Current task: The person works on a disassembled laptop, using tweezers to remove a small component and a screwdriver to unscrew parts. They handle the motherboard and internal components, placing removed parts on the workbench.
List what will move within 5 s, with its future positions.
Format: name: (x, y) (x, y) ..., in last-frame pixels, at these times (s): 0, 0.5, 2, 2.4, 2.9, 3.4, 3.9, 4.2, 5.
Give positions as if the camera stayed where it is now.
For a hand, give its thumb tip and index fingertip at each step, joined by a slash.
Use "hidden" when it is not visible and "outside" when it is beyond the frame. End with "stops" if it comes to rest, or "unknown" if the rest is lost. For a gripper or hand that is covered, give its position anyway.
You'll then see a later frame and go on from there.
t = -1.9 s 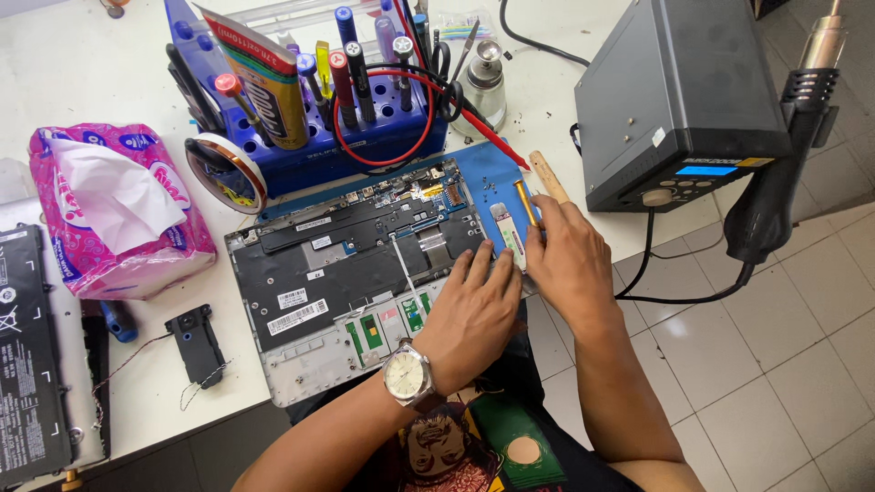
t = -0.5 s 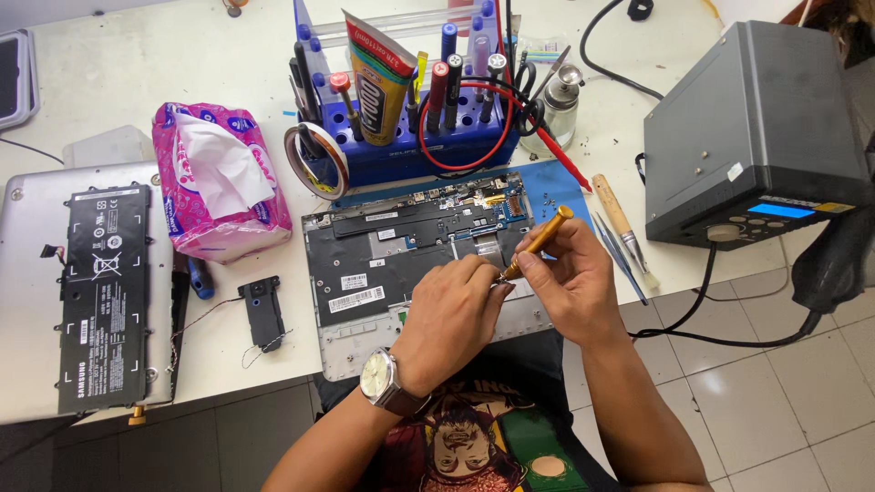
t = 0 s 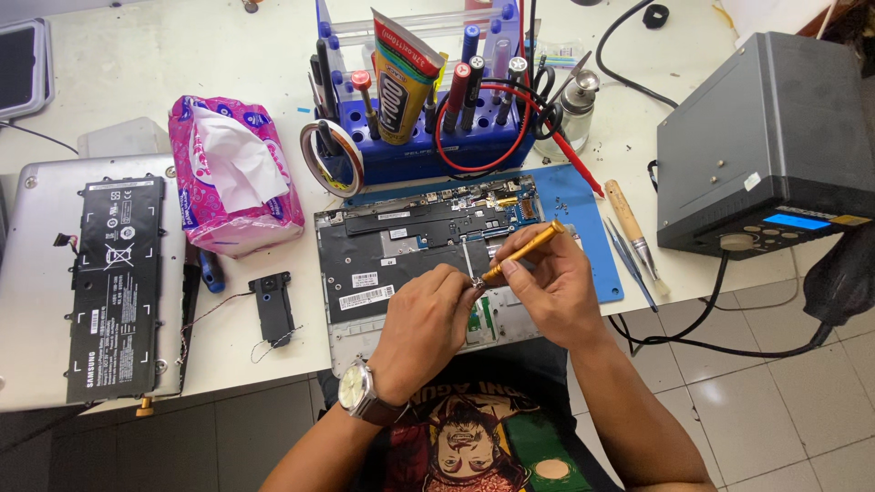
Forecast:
gold precision screwdriver: (522, 251) (478, 250) (443, 207) (444, 206) (422, 217) (425, 211) (426, 198) (429, 197) (421, 200)
left hand: (476, 290)/(468, 295) (442, 295)/(435, 297) (450, 305)/(424, 257) (451, 305)/(425, 259) (449, 306)/(424, 254) (447, 308)/(424, 258) (434, 233)/(431, 224) (431, 229)/(436, 226) (428, 223)/(422, 222)
right hand: (509, 262)/(519, 248) (464, 270)/(465, 246) (431, 221)/(451, 158) (431, 220)/(451, 157) (409, 231)/(405, 193) (411, 217)/(403, 186) (424, 209)/(406, 167) (423, 211)/(411, 170) (419, 208)/(404, 175)

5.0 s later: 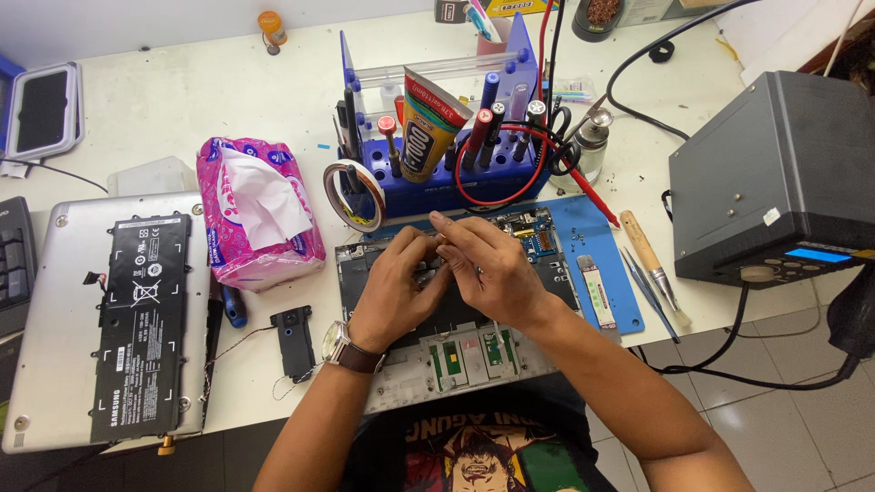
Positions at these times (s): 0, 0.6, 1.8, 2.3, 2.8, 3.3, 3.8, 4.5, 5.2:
left hand: (448, 261)/(442, 260) (445, 257)/(441, 260) (450, 260)/(453, 247) (446, 265)/(446, 253) (451, 261)/(447, 254) (449, 260)/(446, 261) (450, 262)/(447, 267) (418, 250)/(427, 246) (420, 249)/(431, 240)

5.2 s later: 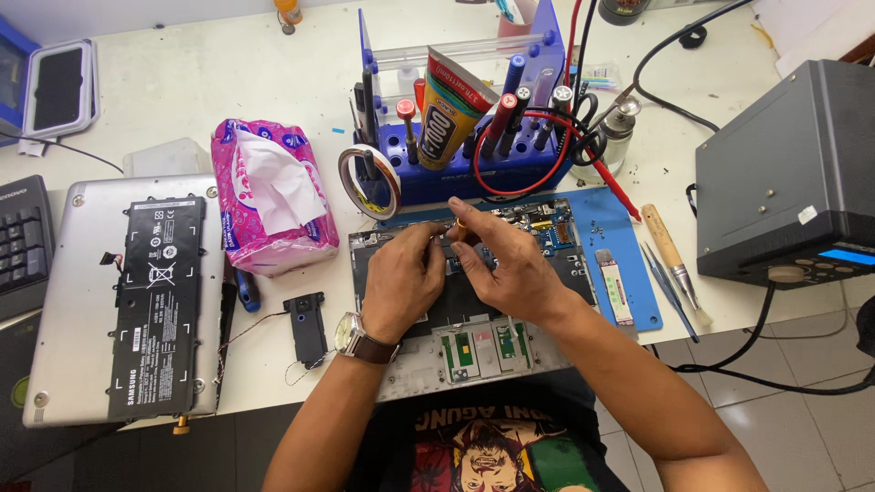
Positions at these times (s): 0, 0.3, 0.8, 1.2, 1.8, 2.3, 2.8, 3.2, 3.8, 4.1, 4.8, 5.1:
gold precision screwdriver: (458, 232) (457, 232) (459, 234) (457, 237) (477, 228) (501, 212) (502, 207) (500, 205) (496, 208) (493, 209) (486, 218) (480, 224)
left hand: (436, 239)/(447, 230) (435, 240)/(446, 233) (437, 241)/(448, 232) (434, 241)/(446, 233) (433, 245)/(445, 235) (452, 254)/(462, 248) (453, 244)/(460, 248) (447, 241)/(453, 244) (441, 247)/(447, 250) (430, 253)/(436, 257) stops
right hand: (457, 247)/(447, 199) (454, 246)/(442, 205) (453, 247)/(443, 207) (451, 249)/(441, 210) (472, 231)/(483, 179) (497, 213)/(528, 163) (496, 212)/(535, 154) (487, 219)/(532, 155) (483, 220)/(526, 155) (478, 222)/(520, 157) (472, 231)/(509, 165) (467, 238)/(501, 169)

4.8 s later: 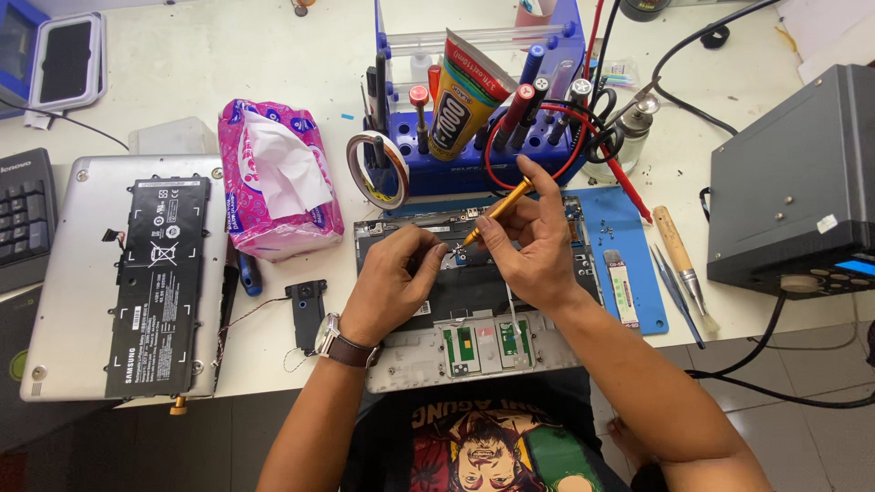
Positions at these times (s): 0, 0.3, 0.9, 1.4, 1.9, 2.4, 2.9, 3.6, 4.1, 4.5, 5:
gold precision screwdriver: (496, 212) (490, 217) (487, 218) (487, 213) (490, 218) (497, 212) (562, 185) (555, 210) (542, 209) (566, 203) (542, 196)
left hand: (442, 244)/(443, 251) (438, 241)/(441, 248) (443, 245)/(445, 247) (440, 244)/(445, 244) (443, 245)/(445, 251) (442, 247)/(447, 246) (448, 249)/(448, 247) (457, 255)/(459, 258) (458, 255)/(463, 254) (482, 268)/(485, 265) (494, 248)/(493, 245)
right hand: (482, 225)/(523, 158) (477, 231)/(514, 162) (472, 235)/(502, 165) (475, 228)/(507, 161) (477, 232)/(507, 163) (487, 225)/(522, 158) (544, 194)/(611, 127) (534, 220)/(586, 156) (526, 220)/(575, 152) (551, 212)/(601, 154) (530, 205)/(555, 155)

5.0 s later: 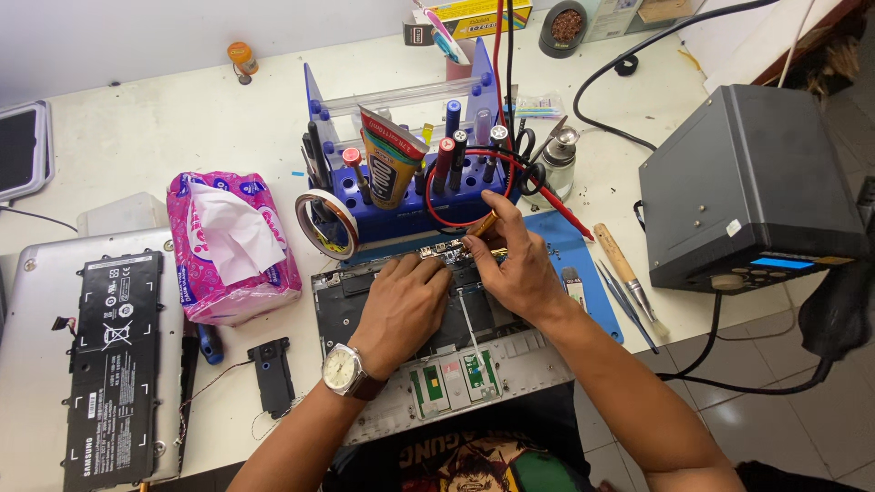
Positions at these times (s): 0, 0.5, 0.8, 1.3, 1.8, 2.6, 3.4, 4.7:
gold precision screwdriver: (480, 231) (479, 229) (480, 229) (480, 229) (478, 228) (476, 238) (477, 244) (456, 235)
left hand: (446, 283)/(445, 280) (450, 286)/(453, 280) (455, 287)/(452, 283) (453, 285)/(450, 283) (452, 283)/(448, 283) (470, 272)/(473, 268) (471, 271)/(467, 271) (450, 278)/(449, 277)
right hand: (471, 240)/(485, 192) (470, 239)/(482, 194) (469, 238)/(482, 194) (469, 233)/(484, 189) (464, 232)/(480, 187) (487, 252)/(572, 179) (458, 251)/(453, 224) (452, 240)/(439, 204)

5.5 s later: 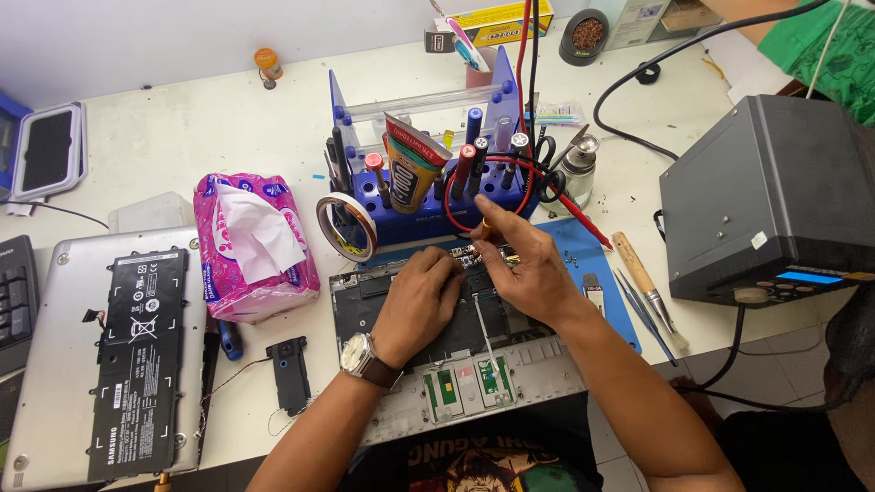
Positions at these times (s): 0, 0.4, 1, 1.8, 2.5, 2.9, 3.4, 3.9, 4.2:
right hand: (478, 242)/(474, 196) (477, 243)/(476, 199) (472, 244)/(469, 200) (473, 243)/(467, 205) (467, 246)/(459, 208) (476, 241)/(472, 200) (475, 243)/(473, 199) stops

